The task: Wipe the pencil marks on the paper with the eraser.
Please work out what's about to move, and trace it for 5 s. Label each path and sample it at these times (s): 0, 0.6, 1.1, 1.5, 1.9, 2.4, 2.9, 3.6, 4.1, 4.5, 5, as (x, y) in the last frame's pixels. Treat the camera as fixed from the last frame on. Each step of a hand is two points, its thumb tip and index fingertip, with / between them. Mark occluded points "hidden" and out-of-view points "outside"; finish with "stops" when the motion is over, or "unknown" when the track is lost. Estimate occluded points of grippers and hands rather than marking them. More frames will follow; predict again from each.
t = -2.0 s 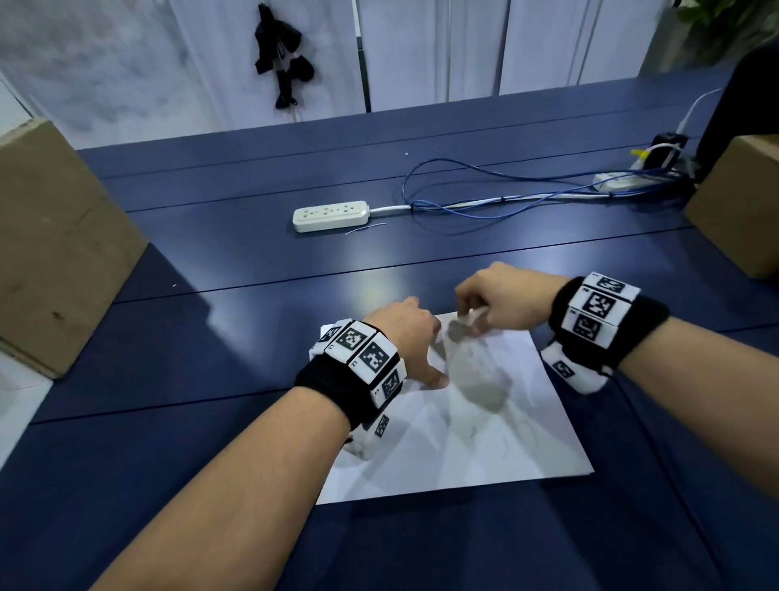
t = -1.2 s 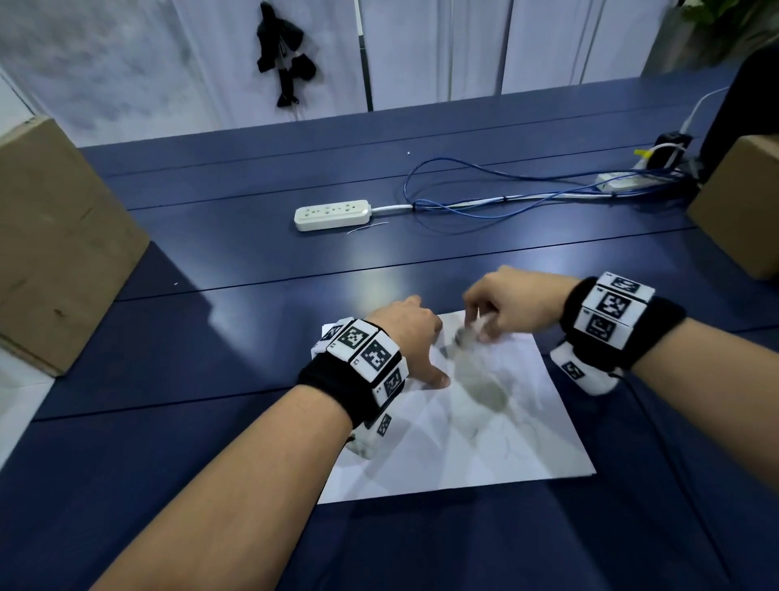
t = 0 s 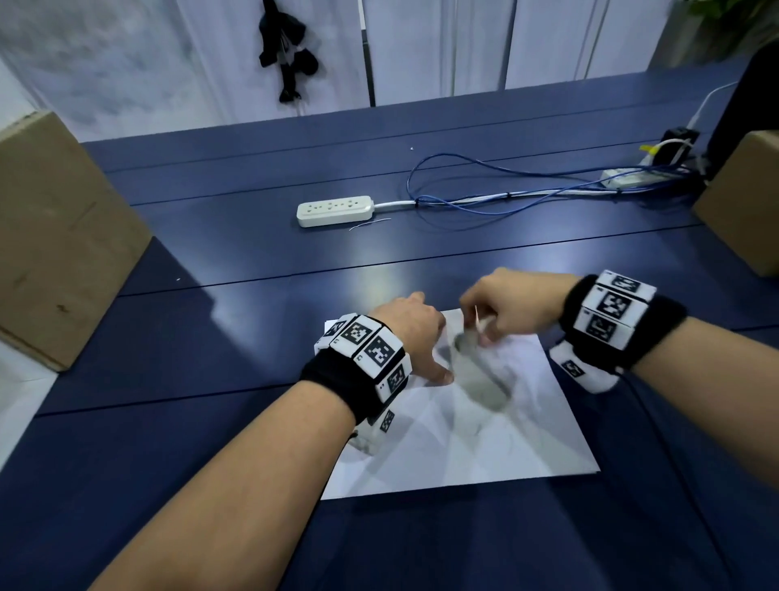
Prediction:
white eraser: (472, 336) (477, 322) (496, 362) (498, 362) (499, 361) (489, 351) (485, 309) (502, 361) (486, 330) (489, 340) (487, 306)
left hand: (454, 377)/(438, 337) (454, 377)/(438, 334) (454, 376)/(436, 334) (453, 376)/(437, 332) (452, 376)/(437, 332) (454, 376)/(447, 323) stops
right hand: (481, 342)/(477, 332) (486, 334)/(482, 320) (509, 369)/(500, 357) (508, 369)/(498, 356) (509, 367)/(499, 354) (499, 361)/(490, 344) (492, 325)/(486, 311) (517, 371)/(509, 358) (497, 340)/(491, 326) (503, 348)/(495, 334) (487, 321)/(486, 309)

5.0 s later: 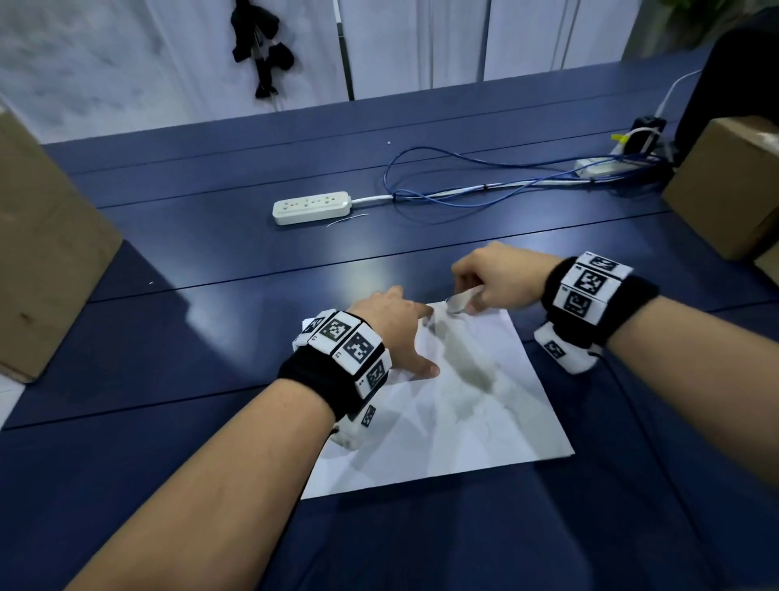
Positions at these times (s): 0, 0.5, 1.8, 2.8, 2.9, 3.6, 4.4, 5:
white eraser: (463, 299) (469, 307) (480, 324) (482, 337) (477, 293) (490, 337) (493, 346) (485, 298)
right hand: (463, 314)/(462, 301) (478, 318)/(473, 305) (493, 334)/(488, 320) (497, 343)/(486, 333) (483, 306)/(479, 295) (504, 344)/(493, 333) (510, 354)/(496, 345) (491, 308)/(491, 296)

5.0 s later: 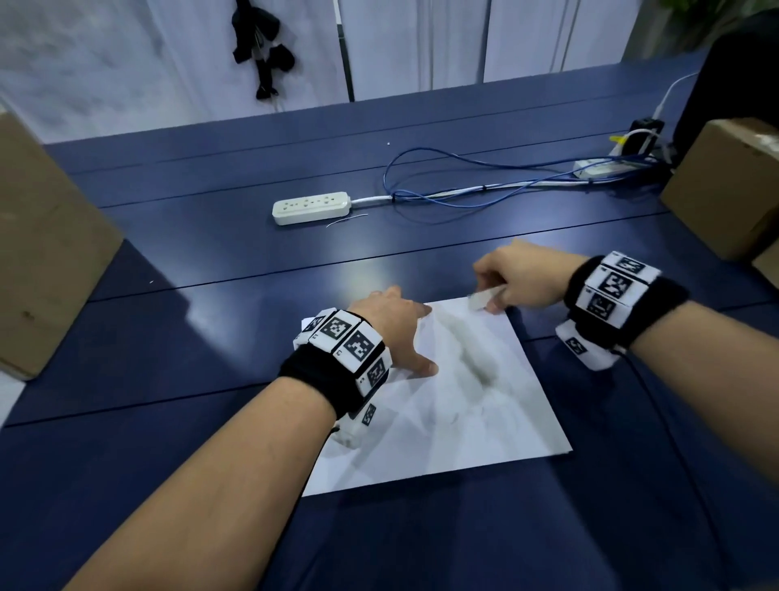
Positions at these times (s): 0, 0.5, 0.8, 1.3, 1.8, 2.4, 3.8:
white eraser: (484, 297) (501, 341) (482, 296) (500, 336) (500, 338) (433, 373) (440, 443)
left hand: (437, 369)/(428, 305) (436, 368)/(428, 306) (438, 367)/(430, 305) (438, 367)/(428, 304) (425, 397)/(413, 327) (412, 452)/(397, 385) (412, 451)/(386, 397)
right hand: (490, 308)/(490, 296) (514, 351)/(505, 336) (487, 309)/(488, 297) (507, 342)/(504, 328) (511, 350)/(506, 338) (432, 382)/(433, 365) (452, 442)/(448, 427)

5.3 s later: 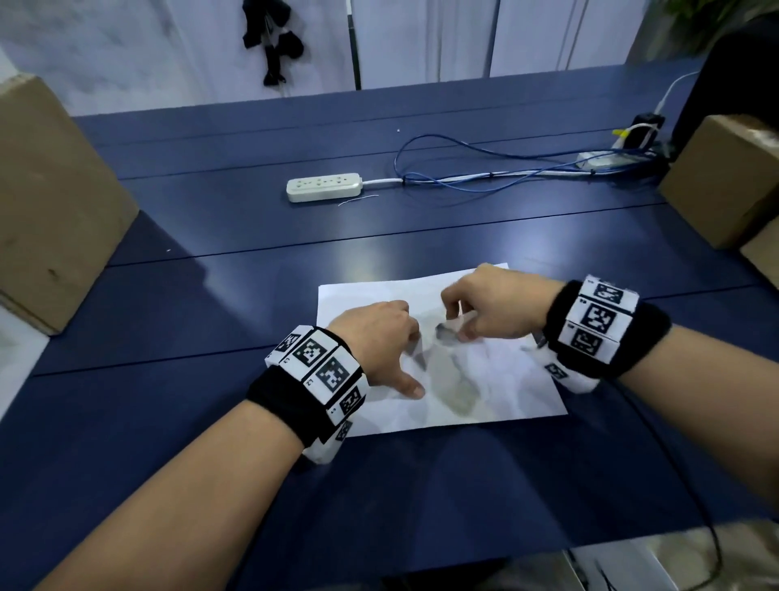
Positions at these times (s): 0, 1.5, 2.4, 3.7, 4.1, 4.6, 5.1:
white eraser: (452, 328) (460, 390) (466, 367) (470, 330) (466, 336) (472, 320) (477, 339)
left hand: (425, 392)/(409, 351) (423, 396)/(408, 345) (424, 393)/(419, 340) (424, 393)/(419, 341) (422, 394)/(419, 340) (434, 391)/(419, 341) (440, 386)/(428, 344)
right hand: (453, 340)/(451, 325) (476, 398)/(465, 387) (474, 378)/(464, 362) (474, 346)/(469, 331) (472, 348)/(466, 334) (470, 332)/(471, 318) (483, 349)/(477, 335)

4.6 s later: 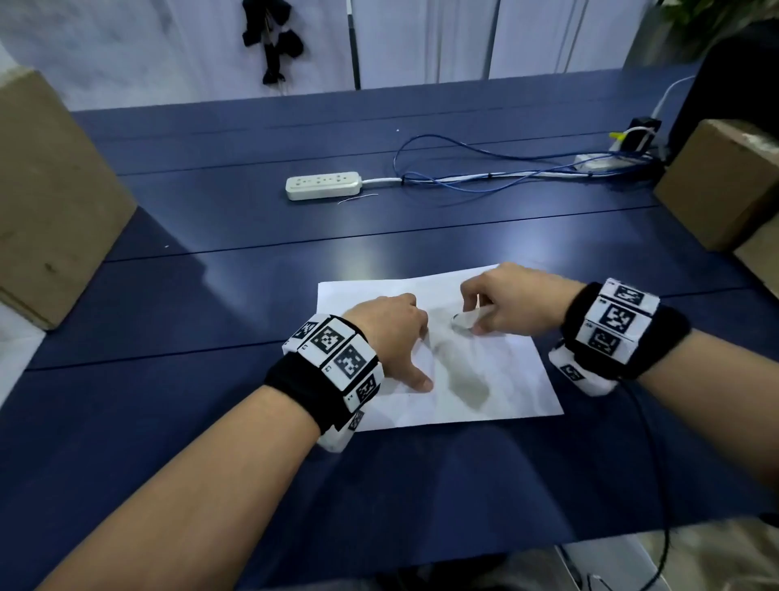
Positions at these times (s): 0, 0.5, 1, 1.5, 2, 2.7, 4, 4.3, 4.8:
white eraser: (470, 318) (475, 337) (481, 389) (484, 392) (477, 366) (491, 389) (492, 391) (484, 322) (486, 363)
left hand: (432, 388)/(417, 339) (438, 383)/(426, 342) (439, 383)/(420, 346) (441, 383)/(422, 341) (441, 382)/(424, 341) (441, 384)/(424, 339) (449, 380)/(434, 331) (450, 379)/(435, 334) (453, 379)/(430, 338)
right hand: (468, 330)/(469, 316) (481, 347)/(475, 333) (496, 391)/(485, 377) (498, 403)/(487, 388) (487, 374)/(477, 358) (503, 394)/(496, 379) (507, 394)/(499, 381) (486, 332)/(485, 319) (499, 370)/(492, 356)

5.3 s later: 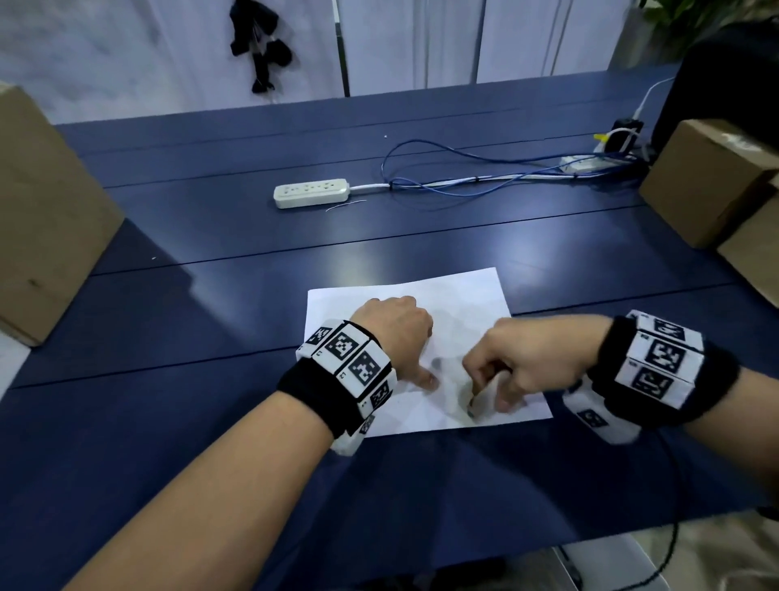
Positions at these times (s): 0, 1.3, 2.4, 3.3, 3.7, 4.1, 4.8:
white eraser: (484, 398) (484, 392) (483, 324) (479, 343) (484, 337) (487, 325) (487, 346)
left hand: (441, 385)/(419, 343) (443, 382)/(436, 336) (443, 381)/(435, 338) (443, 383)/(436, 337) (447, 385)/(434, 339) (447, 383)/(434, 341) (450, 385)/(445, 339)
right hand: (501, 405)/(495, 393) (499, 404)/(484, 390) (482, 335)/(485, 323) (484, 356)/(480, 342) (492, 348)/(487, 335) (493, 337)/(491, 322) (497, 359)/(491, 347)

